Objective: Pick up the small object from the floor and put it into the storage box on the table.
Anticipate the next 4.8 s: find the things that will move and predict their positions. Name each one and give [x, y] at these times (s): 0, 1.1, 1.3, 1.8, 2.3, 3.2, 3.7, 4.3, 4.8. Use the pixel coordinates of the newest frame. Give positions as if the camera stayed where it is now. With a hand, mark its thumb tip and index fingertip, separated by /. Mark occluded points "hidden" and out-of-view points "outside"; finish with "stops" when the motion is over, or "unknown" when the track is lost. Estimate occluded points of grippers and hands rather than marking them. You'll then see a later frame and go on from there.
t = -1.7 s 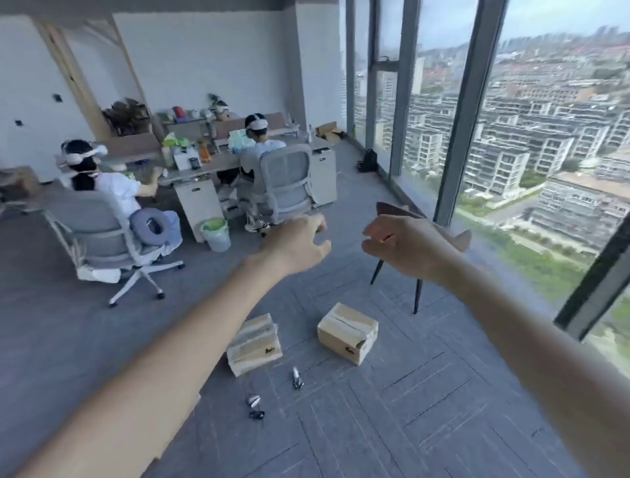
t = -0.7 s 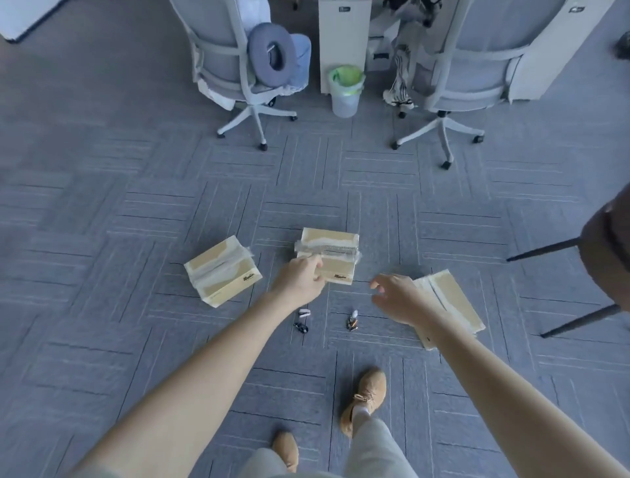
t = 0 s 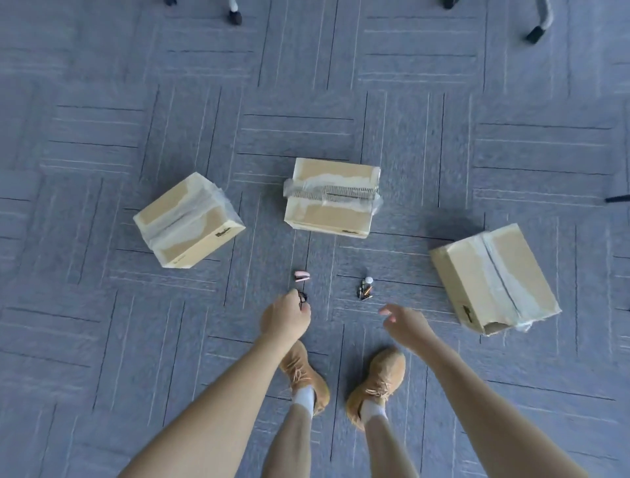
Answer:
pink mini stapler: [301, 276] [301, 276] [301, 276] [301, 276] [301, 276] [302, 275] [303, 269] [309, 274] [324, 283]
coiled black cable: [302, 297] [296, 289] [295, 290] [296, 290] [297, 292] [301, 297] [299, 268] [306, 275] [320, 283]
black and gold batteries: [365, 292] [365, 289] [367, 289] [366, 291] [363, 299] [358, 275] [352, 277] [358, 290] hidden
left hand: [305, 301]/[297, 303] [308, 288]/[293, 289] [303, 290]/[293, 288] [303, 292]/[298, 289] [304, 295]/[299, 290] [302, 274]/[300, 285] [307, 270]/[299, 264] [314, 276]/[311, 275] [330, 288]/[328, 284]
right hand: [391, 323]/[378, 314] [357, 290]/[375, 292] [359, 289]/[374, 289] [364, 298]/[368, 292] [366, 296]/[368, 295] [358, 282]/[353, 288] [350, 277]/[352, 284] [355, 293]/[351, 300] [369, 287]/[374, 289]

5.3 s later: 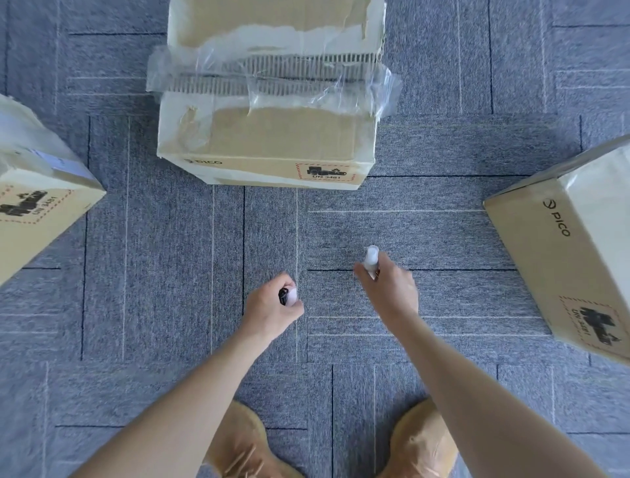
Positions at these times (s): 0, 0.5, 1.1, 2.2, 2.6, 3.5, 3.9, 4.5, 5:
pink mini stapler: [291, 296] [219, 343] hidden hidden hidden hidden hidden hidden hidden
coiled black cable: [282, 296] [108, 392] hidden hidden hidden hidden hidden hidden hidden
small white bottle: [371, 260] [354, 276] hidden hidden hidden hidden hidden hidden hidden
left hand: [303, 306]/[296, 296] [247, 360]/[218, 329] unknown
right hand: [359, 263]/[371, 276] [299, 308]/[351, 327] unknown

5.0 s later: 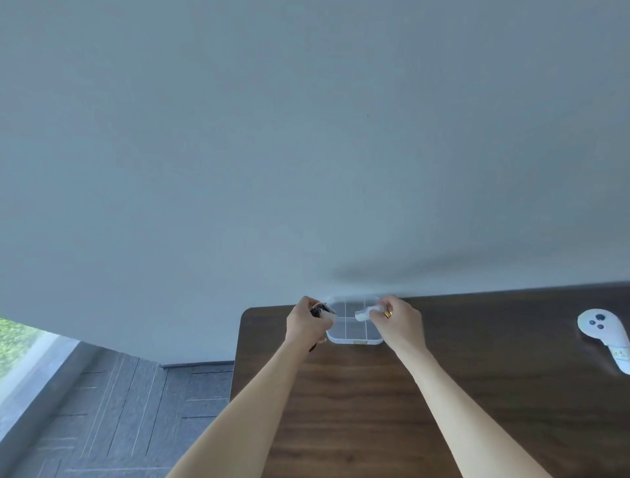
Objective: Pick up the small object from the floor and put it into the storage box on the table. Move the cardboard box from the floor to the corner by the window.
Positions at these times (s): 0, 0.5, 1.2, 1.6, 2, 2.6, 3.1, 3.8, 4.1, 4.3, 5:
coiled black cable: [315, 314] [319, 306] [327, 311] [314, 307] [322, 313] [328, 319] [325, 320] [327, 323] [327, 323] hidden hidden
black and gold batteries: [388, 313] [366, 308] [366, 307] [365, 311] [364, 316] [352, 329] [351, 329] [354, 335] [354, 335] hidden hidden
small white bottle: [368, 313] [354, 309] [353, 303] [352, 303] [352, 303] [352, 303] [352, 303] [352, 303] [352, 303] hidden hidden
left hand: [325, 316]/[324, 309] [333, 307]/[329, 301] [340, 315]/[328, 298] [321, 311]/[324, 305] [330, 317]/[325, 307] [332, 317]/[329, 314] [327, 322]/[312, 308] [240, 431]/[236, 414] outside outside unknown
right hand: [378, 311]/[374, 310] [359, 303]/[360, 305] [352, 302]/[358, 298] [361, 321]/[358, 322] [358, 317]/[355, 310] [363, 319]/[355, 318] [353, 327]/[349, 323] [269, 417]/[271, 416] outside outside unknown

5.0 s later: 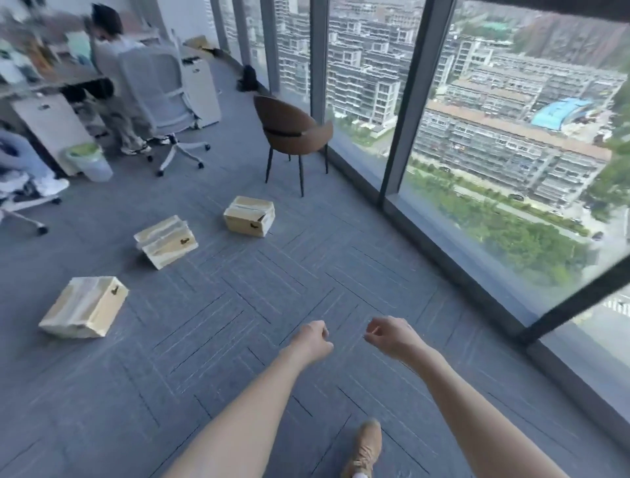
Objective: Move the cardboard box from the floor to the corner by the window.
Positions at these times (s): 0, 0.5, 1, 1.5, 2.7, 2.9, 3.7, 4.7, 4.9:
cardboard box with a torn corner: [249, 216] [249, 216] [249, 216] [249, 216] [249, 216] [249, 216] [252, 213] [262, 177] [282, 156]
left hand: [329, 343]/[325, 338] [297, 254]/[292, 254] [273, 216]/[267, 215] [234, 174]/[231, 175] [223, 174]/[222, 176] [225, 193]/[224, 194] [229, 224]/[227, 221] [244, 177]/[245, 177] [264, 151]/[266, 151]
right hand: [367, 334]/[368, 335] [333, 245]/[331, 246] [299, 209]/[299, 210] [258, 168]/[259, 169] [244, 177]/[245, 179] [249, 197]/[251, 199] [254, 228]/[263, 226] [267, 179]/[274, 179] [282, 157]/[293, 159]

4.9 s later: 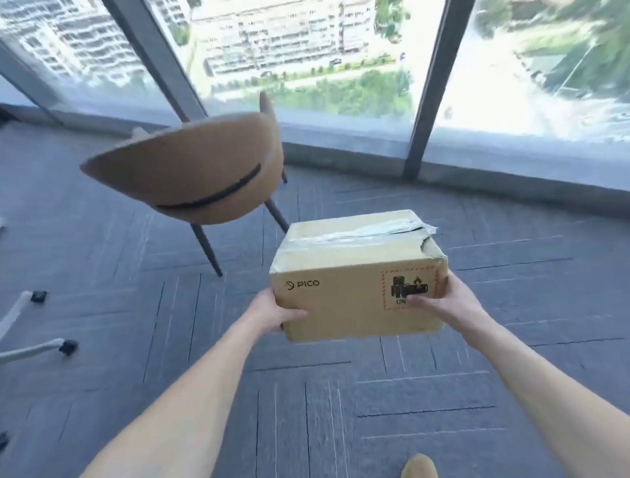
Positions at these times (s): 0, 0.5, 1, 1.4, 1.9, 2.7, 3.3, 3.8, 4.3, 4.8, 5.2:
cardboard box with a torn corner: [359, 277] outside hidden hidden hidden outside outside outside outside stops
left hand: [310, 312]/[297, 296] outside unknown

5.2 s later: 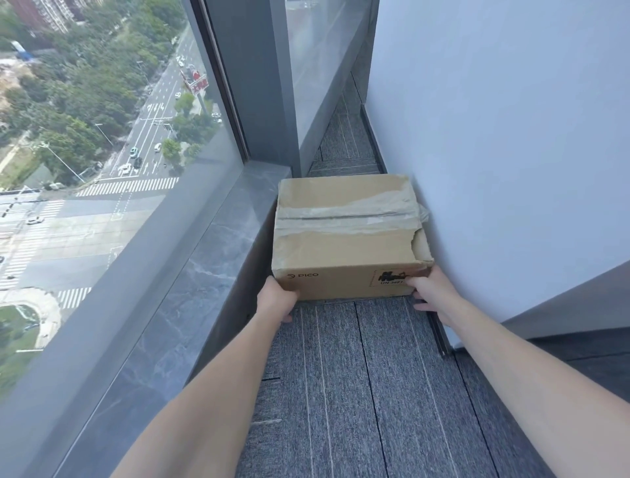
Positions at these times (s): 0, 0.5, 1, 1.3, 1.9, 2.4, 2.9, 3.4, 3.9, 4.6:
cardboard box with a torn corner: [351, 238] [357, 193] [357, 193] [357, 193] hidden hidden hidden hidden hidden hidden
left hand: [296, 293]/[283, 281] [295, 314]/[288, 300] unknown
right hand: [403, 280]/[414, 267] [438, 308]/[438, 289] unknown

